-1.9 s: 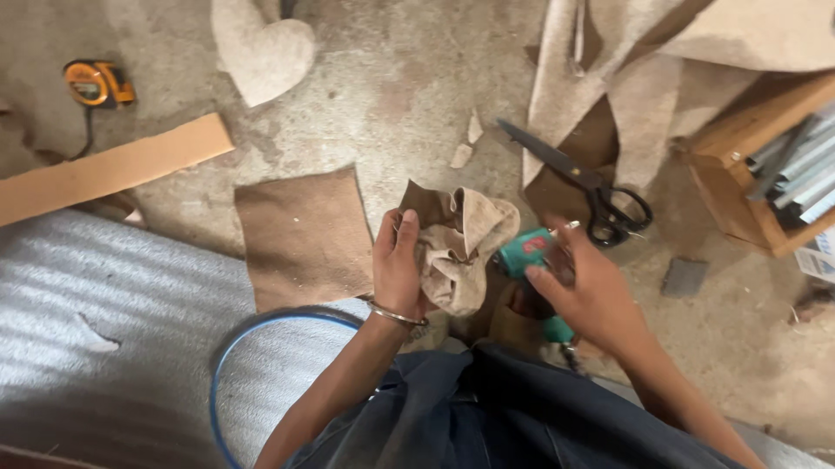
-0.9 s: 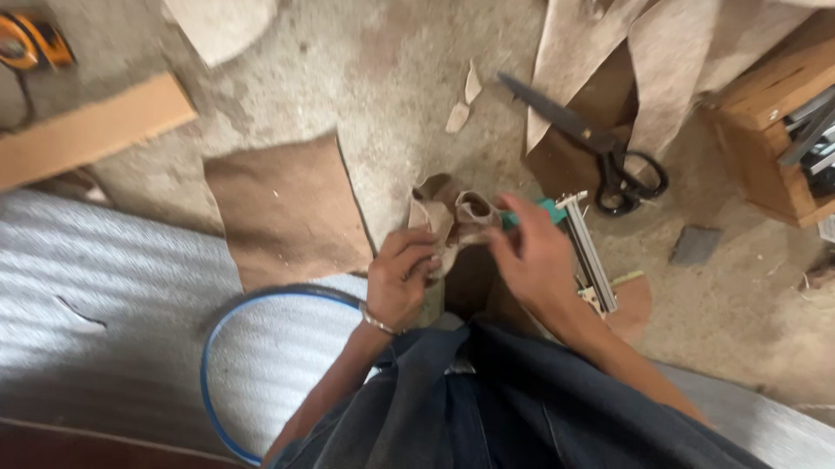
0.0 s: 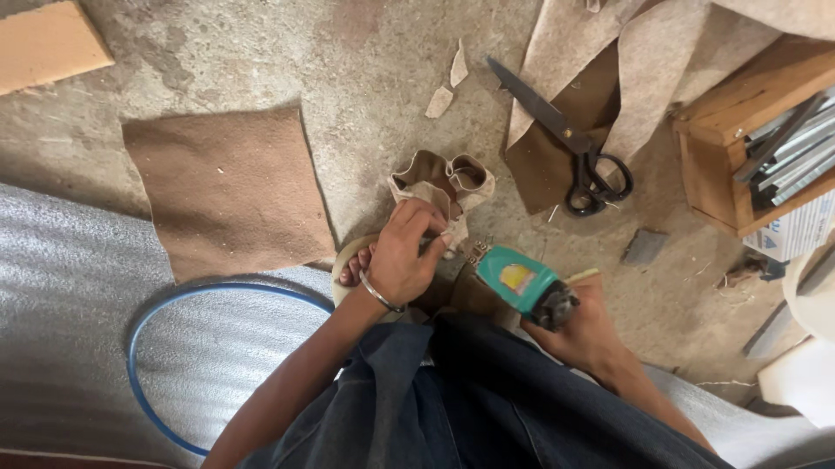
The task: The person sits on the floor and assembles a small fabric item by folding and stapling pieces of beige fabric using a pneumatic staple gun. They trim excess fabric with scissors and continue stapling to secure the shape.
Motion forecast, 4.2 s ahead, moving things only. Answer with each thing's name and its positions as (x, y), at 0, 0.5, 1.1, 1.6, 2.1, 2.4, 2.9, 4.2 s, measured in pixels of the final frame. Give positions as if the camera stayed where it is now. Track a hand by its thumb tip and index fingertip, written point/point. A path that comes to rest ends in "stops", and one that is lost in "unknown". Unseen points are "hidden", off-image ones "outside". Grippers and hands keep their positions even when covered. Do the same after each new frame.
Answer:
heart piece wrapped in beige fabric: (441, 198) (441, 196) (490, 234) (472, 247) (479, 246) (480, 250) (421, 244) (370, 269)
teal pneumatic staple gun: (524, 284) (523, 276) (547, 306) stops
large black scissors: (571, 138) (571, 138) (571, 138) (571, 138) (571, 138) (571, 138) (567, 140) (553, 262)
left hand: (446, 239)/(439, 232) (442, 232)/(434, 229) (453, 288)/(449, 282) (434, 241)/(447, 193) (441, 230)/(445, 207) (468, 262)/(472, 207) (406, 214)/(405, 173) (361, 187)/(397, 202)
right hand: (525, 323)/(534, 309) (532, 314)/(544, 307) (542, 283)/(566, 207) (521, 220)/(496, 212) (507, 223)/(530, 209) (495, 236)/(495, 204) (572, 210)/(596, 175) (598, 326)/(629, 263)

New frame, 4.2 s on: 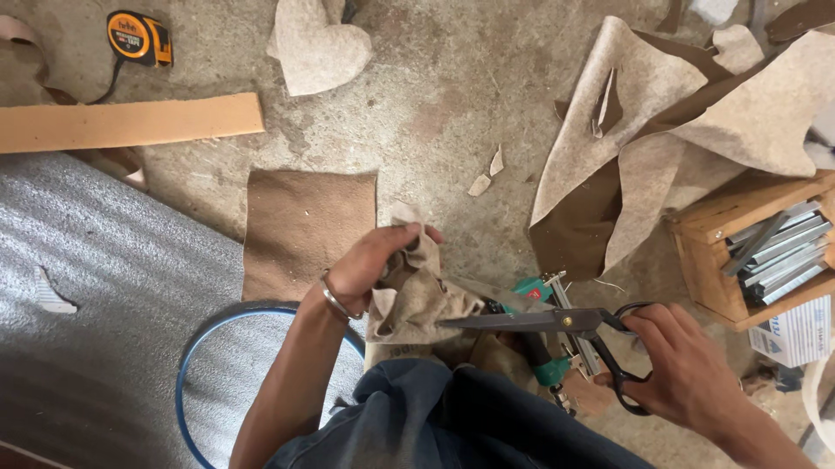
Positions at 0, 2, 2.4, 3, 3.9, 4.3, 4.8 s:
heart piece wrapped in beige fabric: (412, 293) hidden (439, 179) (413, 219) (426, 200) (431, 173) (437, 141)
large black scissors: (564, 320) hidden hidden (518, 282) (479, 269) (484, 255) (489, 239)
left hand: (417, 227)/(441, 245) (394, 58)/(445, 19) (360, 167)/(415, 129) (346, 194)/(412, 175) (389, 176)/(421, 160) unknown

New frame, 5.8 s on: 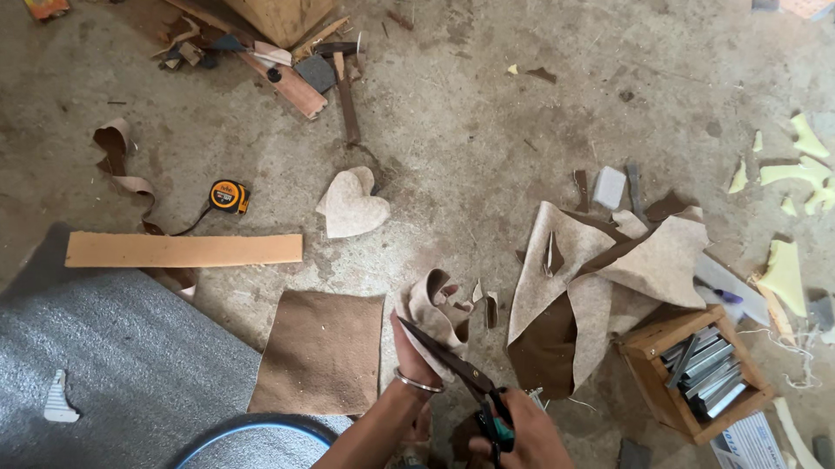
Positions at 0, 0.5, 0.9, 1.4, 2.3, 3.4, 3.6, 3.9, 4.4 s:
heart piece wrapped in beige fabric: (433, 317) (436, 325) (427, 327) (421, 338) (400, 341) (434, 329) (411, 321) (429, 344) (420, 336)
large black scissors: (470, 374) (465, 373) (461, 373) (452, 380) (504, 369) (497, 368) (519, 367) (541, 354) (547, 365)
left hand: (406, 288)/(438, 276) (421, 287)/(433, 290) (417, 289)/(428, 295) (417, 294)/(419, 310) (383, 281)/(400, 281) (445, 346)/(427, 307) (418, 337)/(415, 307) (426, 361)/(435, 349) (410, 351)/(425, 332)
right hand: (475, 442)/(496, 402) (469, 448)/(492, 385) (473, 427)/(487, 408) (468, 428)/(482, 403) (487, 414)/(504, 393) (497, 429)/(518, 402) (518, 425)/(557, 389) (541, 403)/(581, 377) (562, 407)/(593, 369)

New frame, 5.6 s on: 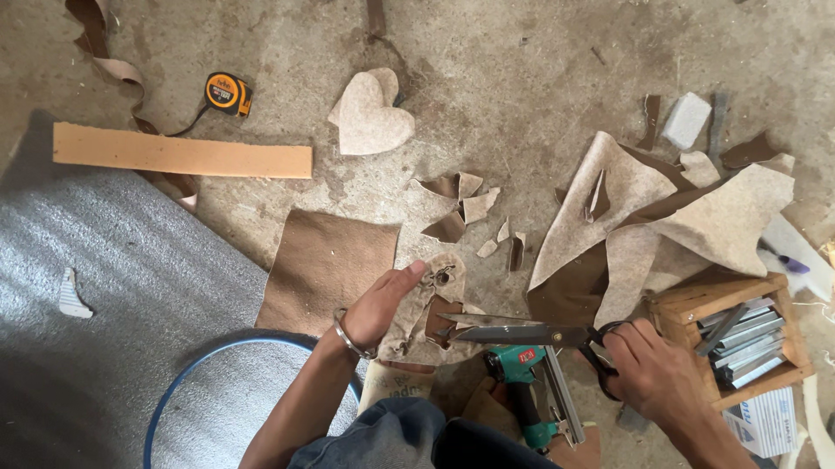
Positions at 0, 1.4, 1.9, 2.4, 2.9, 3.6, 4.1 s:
heart piece wrapped in beige fabric: (433, 313) (449, 291) (448, 290) (441, 280) (441, 278) (378, 145) (362, 130)
large black scissors: (553, 336) (506, 351) (495, 335) (490, 334) (485, 338) (614, 359) (612, 362)
left hand: (416, 265)/(431, 272) (416, 245)/(477, 271) (413, 251)/(468, 262) (399, 247)/(452, 243) (401, 250)/(459, 242) (389, 176)/(357, 123) (331, 161)/(304, 121)
right hand: (601, 361)/(612, 346) (511, 416)/(542, 360) (504, 396)/(526, 358) (495, 387)/(518, 368) (488, 387)/(520, 354) (592, 386)/(615, 392) (596, 379)/(617, 382)

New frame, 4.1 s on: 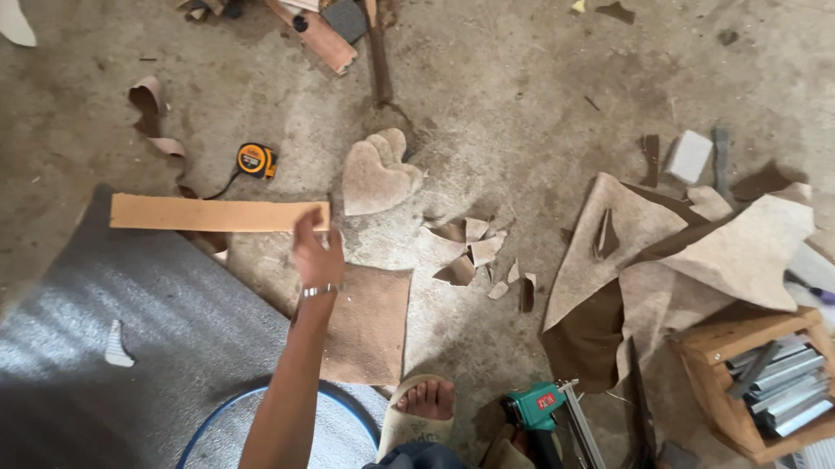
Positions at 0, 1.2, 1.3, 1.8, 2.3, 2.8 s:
teal pneumatic staple gun: (548, 419) outside outside outside outside hidden
large black scissors: (642, 410) (640, 438) stops
square of brown and beige fabric: (359, 326) (379, 302) (379, 312) (520, 345) (488, 331) (483, 330)
heart-shaped board with yellow foam: outside outside outside outside outside (561, 419)
left hand: (344, 218)/(319, 184) (343, 271)/(348, 272) (345, 293)/(348, 291) (460, 312)/(462, 301) (446, 339)/(430, 310) (443, 333)/(439, 319)
right hand: (626, 430)/(650, 434) outside outside outside outside (574, 408)/(561, 389)

